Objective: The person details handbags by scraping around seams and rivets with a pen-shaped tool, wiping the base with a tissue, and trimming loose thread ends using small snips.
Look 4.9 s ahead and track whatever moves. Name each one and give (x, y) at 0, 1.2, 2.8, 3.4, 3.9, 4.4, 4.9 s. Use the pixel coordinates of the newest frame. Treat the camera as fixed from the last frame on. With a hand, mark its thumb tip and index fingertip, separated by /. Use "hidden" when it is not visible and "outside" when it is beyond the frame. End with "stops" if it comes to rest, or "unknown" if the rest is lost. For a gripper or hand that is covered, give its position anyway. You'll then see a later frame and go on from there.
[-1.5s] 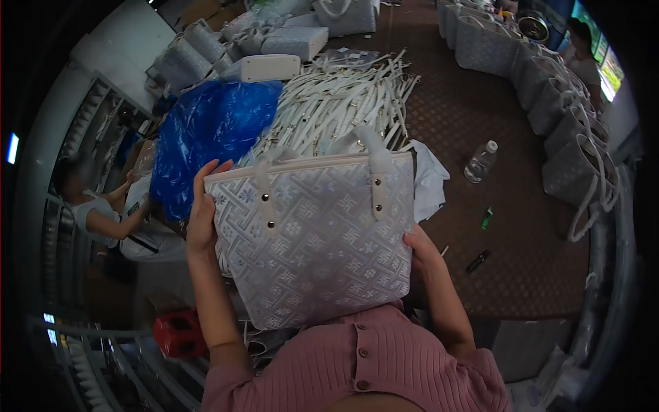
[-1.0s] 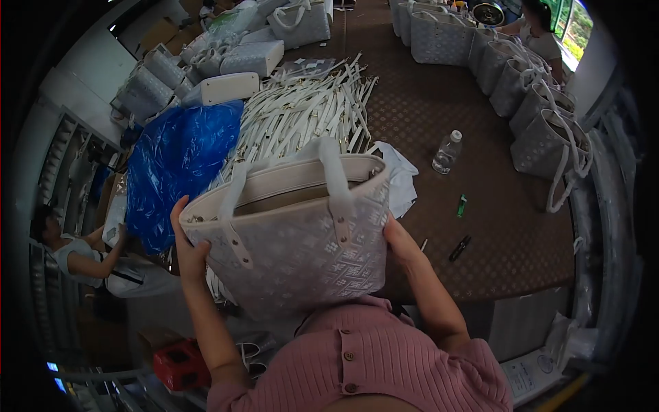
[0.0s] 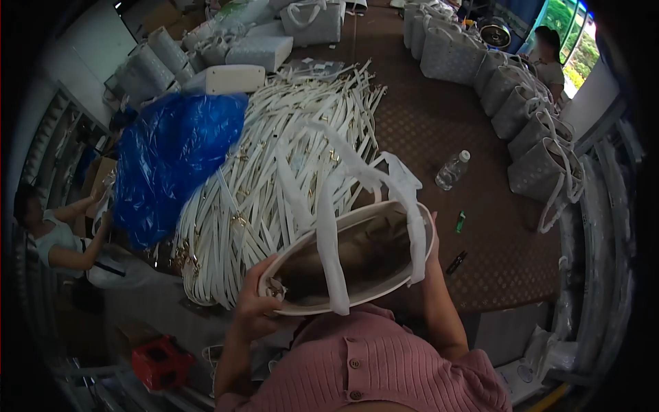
silver patterned handbag with white handles: (348, 257) (253, 24) stops
silver patterned handbag with white handles: hidden hidden (502, 336) (331, 282) (395, 269) (431, 252) (423, 267)
white pen-shaped tool: (420, 261) (420, 261) (420, 261) (420, 261) (429, 267) (499, 245) (475, 268)
left hand: (293, 309)/(277, 291) (338, 73)/(337, 68) (345, 153)/(353, 139) (276, 286)/(264, 277) (346, 230)/(343, 219) (406, 229)/(402, 213) (406, 241)/(408, 221)
right hand: (435, 213)/(411, 207) (414, 243)/(408, 242) (496, 305)/(503, 308) (376, 303)/(389, 294) (441, 255)/(445, 246) (502, 239)/(497, 232) (470, 258)/(465, 240)

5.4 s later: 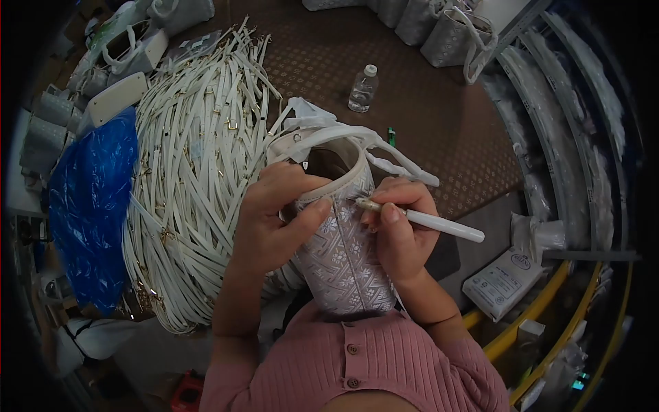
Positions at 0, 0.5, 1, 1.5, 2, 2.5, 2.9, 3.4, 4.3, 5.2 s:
silver patterned handbag with white handles: (338, 235) (330, 234) (334, 234) (337, 236) (341, 238) (244, 240) (248, 250) (284, 249) (283, 254) (283, 256)
white pen-shaped tool: (420, 218) (410, 218) (409, 221) (412, 223) (412, 227) (354, 251) (323, 243) (357, 287) (315, 317) (311, 305)
left hand: (322, 210)/(328, 190) (311, 212)/(317, 189) (311, 211)/(317, 187) (311, 211)/(316, 190) (309, 206)/(311, 188) (160, 244)/(158, 226) (193, 249)/(188, 237) (233, 285)/(253, 279) (262, 312)/(263, 298) (264, 311)/(264, 299)
right hand: (383, 209)/(378, 200) (368, 210)/(362, 204) (356, 209)/(353, 203) (367, 209)/(360, 206) (379, 211)/(374, 204) (340, 246)/(341, 227) (310, 237)/(320, 226) (337, 281)/(323, 260) (283, 307)/(285, 304) (280, 298)/(282, 300)

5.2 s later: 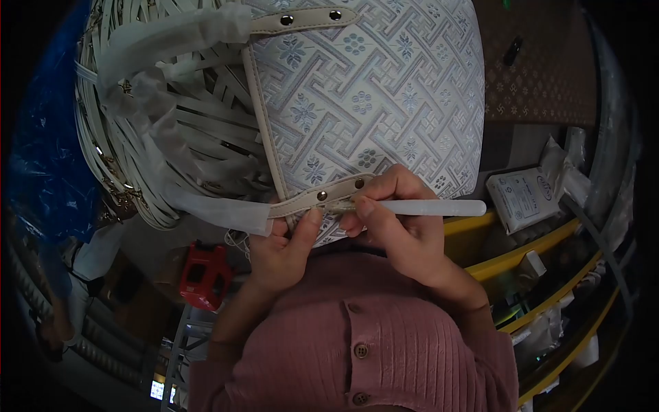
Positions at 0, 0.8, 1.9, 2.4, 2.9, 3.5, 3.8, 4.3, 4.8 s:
silver patterned handbag with white handles: (362, 103) (363, 106) (365, 112) (365, 114) stops
white pen-shaped tool: (407, 207) (410, 208) (400, 242) (410, 230) (431, 218) (443, 222) (406, 230) (401, 228) (399, 223)
left hand: (315, 217)/(313, 191) (318, 216)/(312, 186) (314, 218)/(310, 192) (316, 220)/(309, 188) (312, 219)/(306, 188) (295, 210)/(305, 185) (298, 211)/(310, 190) (304, 210)/(315, 189) (312, 206)/(321, 187)
right hand: (365, 203)/(368, 205) (370, 203)/(371, 206) (344, 221)/(356, 230) (367, 218)/(378, 218) (392, 217)/(390, 219) (410, 212)/(404, 198) (365, 217)/(363, 208) (357, 217)/(356, 208) (356, 213)/(354, 203)

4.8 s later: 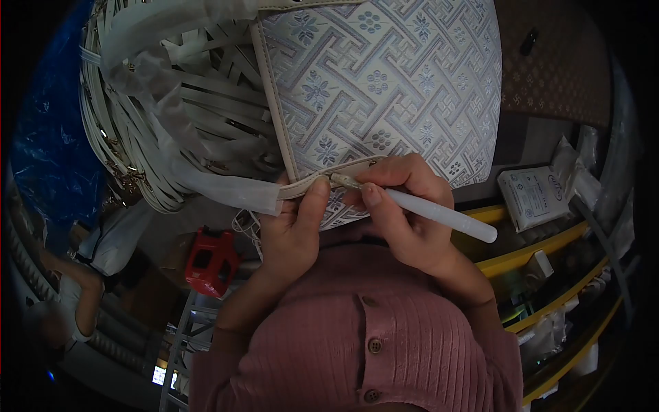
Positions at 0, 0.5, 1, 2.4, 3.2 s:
silver patterned handbag with white handles: (379, 95) (377, 93) (384, 69) (391, 75) (394, 79)
white pen-shaped tool: (414, 205) (411, 199) (535, 59) (499, 0) (499, 0)
small black thread snips: (529, 42) (529, 42) (529, 42) (403, 171) (398, 170)
left hand: (319, 186)/(330, 166) (317, 183)/(323, 162) (299, 174)/(303, 162) (327, 196)/(344, 178) (325, 193)/(345, 179)
right hand: (366, 193)/(364, 182) (367, 190)/(365, 180) (528, 51)/(527, 34) (415, 181)/(388, 150) (409, 180)/(382, 152)

